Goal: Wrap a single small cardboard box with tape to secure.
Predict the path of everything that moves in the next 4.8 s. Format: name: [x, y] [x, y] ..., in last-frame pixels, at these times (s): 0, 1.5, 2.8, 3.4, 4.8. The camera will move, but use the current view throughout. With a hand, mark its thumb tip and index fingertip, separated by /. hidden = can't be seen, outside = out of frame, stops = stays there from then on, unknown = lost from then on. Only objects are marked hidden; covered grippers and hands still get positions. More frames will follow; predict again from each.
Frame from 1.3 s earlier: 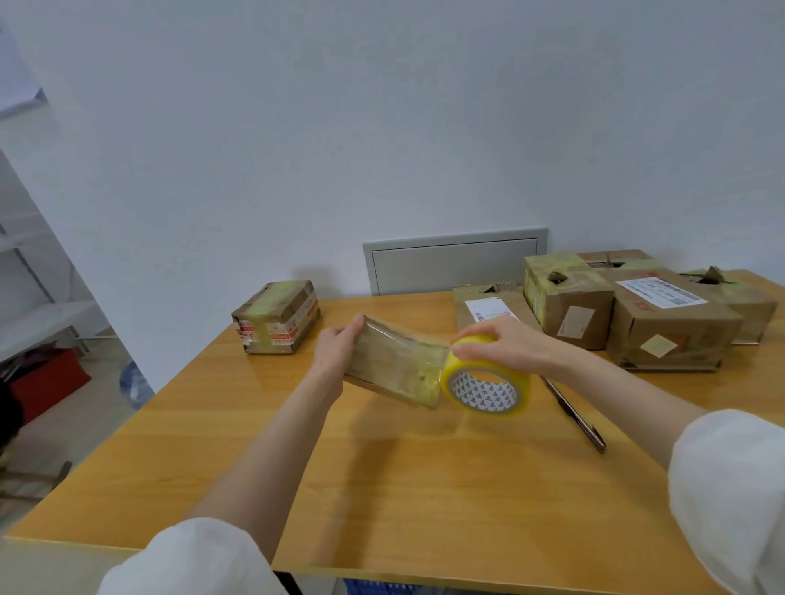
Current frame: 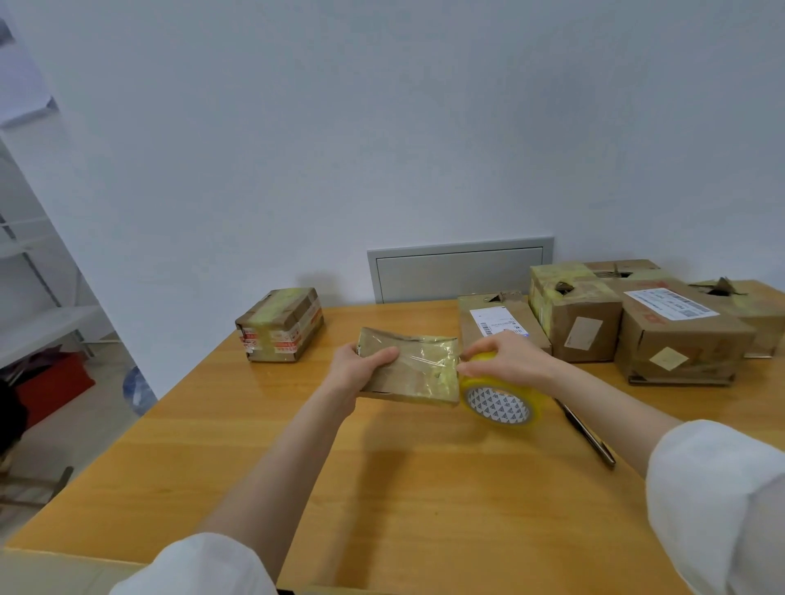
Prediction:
yellow tape roll: [499, 394] [488, 404] [457, 375] [454, 369] [529, 397]
left hand: [401, 350]/[385, 350] [430, 405]/[426, 351] [407, 347]/[393, 313] [415, 319]/[399, 340] [365, 334]/[376, 345]
right hand: [454, 366]/[458, 353] [446, 363]/[457, 365] [438, 365]/[437, 335] [436, 372]/[439, 327] [490, 361]/[513, 381]

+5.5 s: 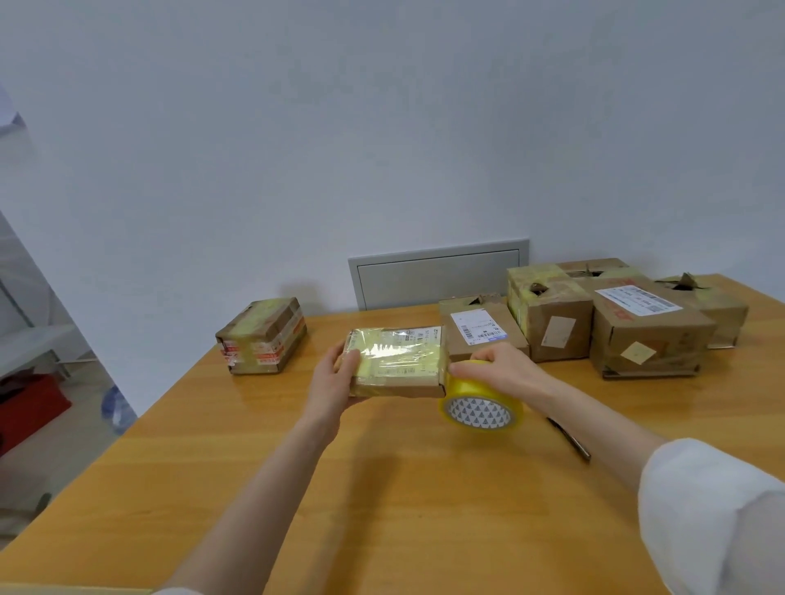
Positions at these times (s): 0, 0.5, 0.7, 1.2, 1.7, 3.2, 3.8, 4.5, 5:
small flat cardboard box: [395, 361] [420, 359] [415, 352] [394, 386] [390, 389] [387, 387] [380, 374] stops
yellow tape roll: [480, 399] [469, 377] [465, 365] [441, 375] [432, 372] [444, 390] [488, 400] [475, 397] [466, 392]
left hand: [355, 351]/[355, 340] [408, 351]/[425, 343] [409, 346]/[412, 315] [405, 350]/[399, 329] [389, 344]/[391, 321] [362, 370]/[367, 372] [341, 368]/[349, 370] [339, 370]/[351, 372] [380, 373]/[370, 373]
right hand: [444, 366]/[459, 377] [429, 347]/[448, 358] [421, 336]/[450, 349] [410, 343]/[428, 344] [428, 343]/[432, 357] [414, 358]/[438, 373] [454, 366]/[469, 382] [440, 368]/[456, 381] [431, 365]/[449, 377]

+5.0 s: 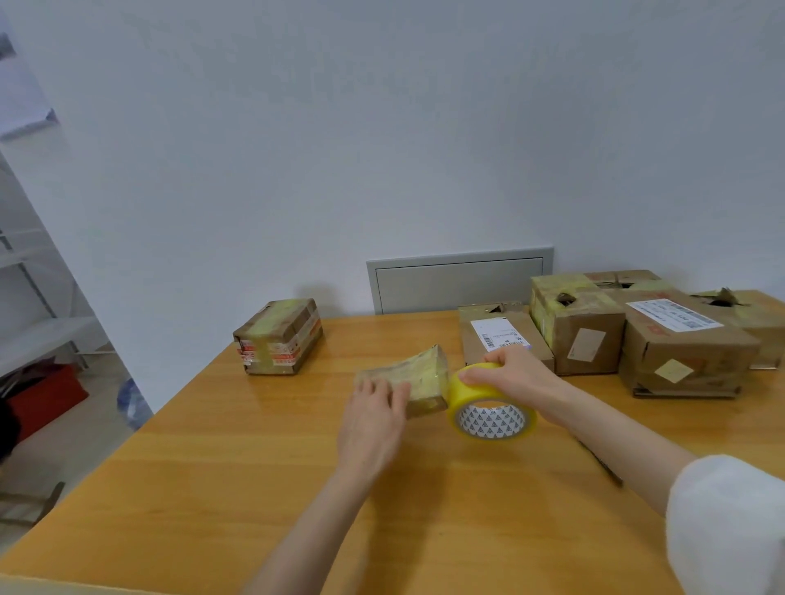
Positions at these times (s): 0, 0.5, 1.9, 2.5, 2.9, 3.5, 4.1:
yellow tape roll: [491, 405] [493, 404] [462, 430] [449, 429] [465, 397] [529, 411] [521, 425]
left hand: [402, 380]/[389, 379] [431, 427]/[420, 368] [386, 382]/[392, 348] [390, 358]/[377, 357] [371, 362]/[378, 371] [360, 365]/[370, 362] [356, 367]/[369, 364]
right hand: [455, 374]/[473, 388] [450, 374]/[485, 384] [423, 393]/[448, 374] [440, 400]/[446, 410] [457, 364]/[464, 387] [485, 375]/[505, 390] [464, 392]/[490, 387]

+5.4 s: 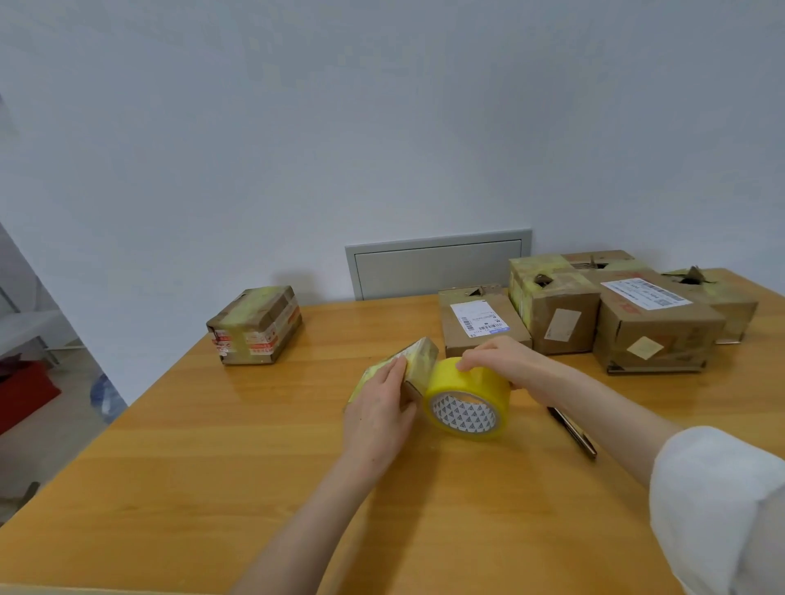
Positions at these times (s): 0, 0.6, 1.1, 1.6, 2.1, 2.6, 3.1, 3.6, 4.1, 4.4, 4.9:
small flat cardboard box: [399, 372] [394, 381] [401, 346] [408, 377] [408, 393] [388, 382] [386, 383] [389, 383] [397, 370] stops
yellow tape roll: [467, 399] [456, 404] [461, 360] [475, 402] [455, 415] [438, 385] [432, 387] [439, 395] [435, 397] [432, 411] [450, 385]
left hand: [412, 394]/[404, 344] [410, 398]/[402, 351] [407, 365]/[401, 325] [399, 361]/[400, 338] [426, 337]/[398, 336] [370, 352]/[376, 362] [375, 364]/[373, 363] [377, 356]/[373, 365] [382, 356]/[373, 343] [377, 362]/[376, 350] [367, 348]/[373, 339]
right hand: [451, 366]/[456, 369] [440, 391]/[445, 397] [446, 331]/[446, 337] [438, 362]/[458, 382] [410, 376]/[442, 375] [429, 366]/[442, 383] [417, 368]/[431, 386] [424, 374]/[440, 391] [419, 384]/[422, 381] [424, 431]/[433, 413] [431, 385]/[475, 392]

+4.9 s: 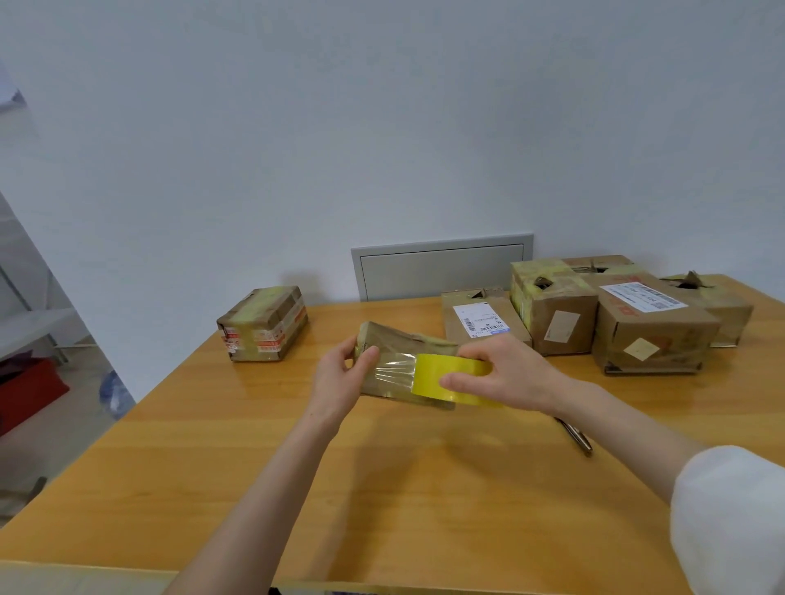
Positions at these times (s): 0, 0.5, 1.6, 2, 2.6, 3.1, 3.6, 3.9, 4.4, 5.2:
small flat cardboard box: [402, 366] [390, 364] [364, 398] [371, 402] [346, 405] [342, 405] [348, 410] stops
yellow tape roll: [451, 379] [497, 400] [456, 409] [459, 406] [476, 381] [477, 383] [477, 400] [477, 400] [477, 400] [481, 382]
slim metal utility knife: [570, 429] [570, 429] [570, 429] [570, 429] [570, 429] [570, 429] [551, 409] [514, 385] [428, 385] [392, 388]
left hand: [373, 345]/[378, 336] [350, 344]/[352, 334] [426, 422]/[411, 374] [424, 414]/[413, 371] [400, 408]/[382, 374] [398, 415]/[386, 370] [422, 395]/[412, 364] [418, 372]/[421, 368] [424, 369]/[427, 372] [392, 395]/[377, 397]
right hand: [433, 379]/[475, 387] [463, 363]/[480, 380] [413, 373]/[450, 382] [435, 367]/[449, 372] [435, 373]/[465, 360] [434, 392]/[457, 375] [548, 403]/[556, 385] [506, 378]/[509, 375] [447, 380]/[441, 379] [454, 383]/[441, 368]

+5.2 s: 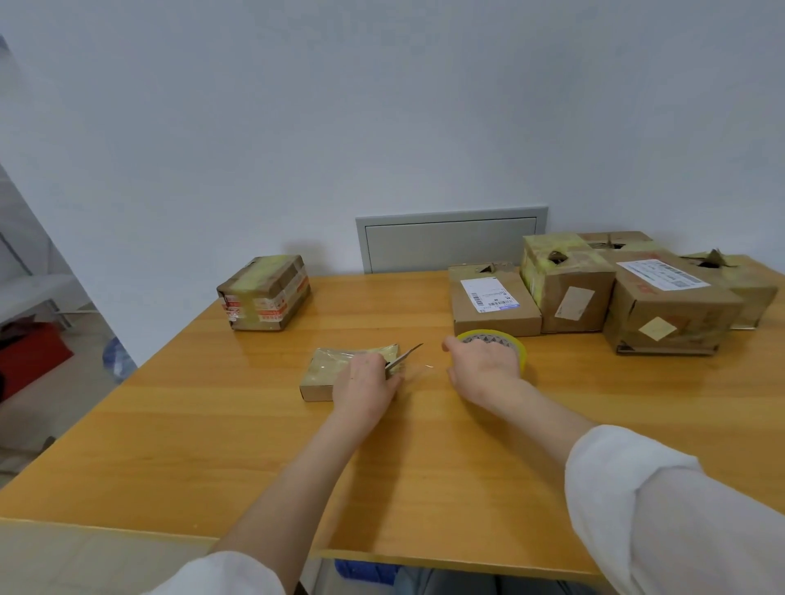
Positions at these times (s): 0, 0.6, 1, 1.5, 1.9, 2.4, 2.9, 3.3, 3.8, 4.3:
yellow tape roll: [489, 357] [488, 362] [502, 367] [502, 368] [501, 369] [499, 369] [508, 370] [519, 374] [539, 368] [555, 358]
slim metal utility knife: [397, 361] [395, 363] [394, 363] [408, 378] [415, 379] [419, 384] [403, 386] [450, 363] [446, 421] hidden
left hand: [396, 368]/[380, 370] [392, 370]/[378, 375] [392, 371]/[380, 377] [394, 389]/[403, 367] [395, 396]/[404, 389] [397, 400]/[406, 399] [381, 410]/[391, 399] [449, 366]/[443, 344] [505, 339]/[505, 337] [504, 327]/[514, 329]
right hand: [461, 358]/[448, 342] [443, 368]/[444, 343] [445, 364]/[455, 348] [451, 354]/[456, 362] [452, 355]/[454, 365] [451, 356]/[452, 366] [456, 357]/[461, 365] [493, 340]/[495, 352] [509, 338]/[513, 348] [516, 348]/[538, 302]

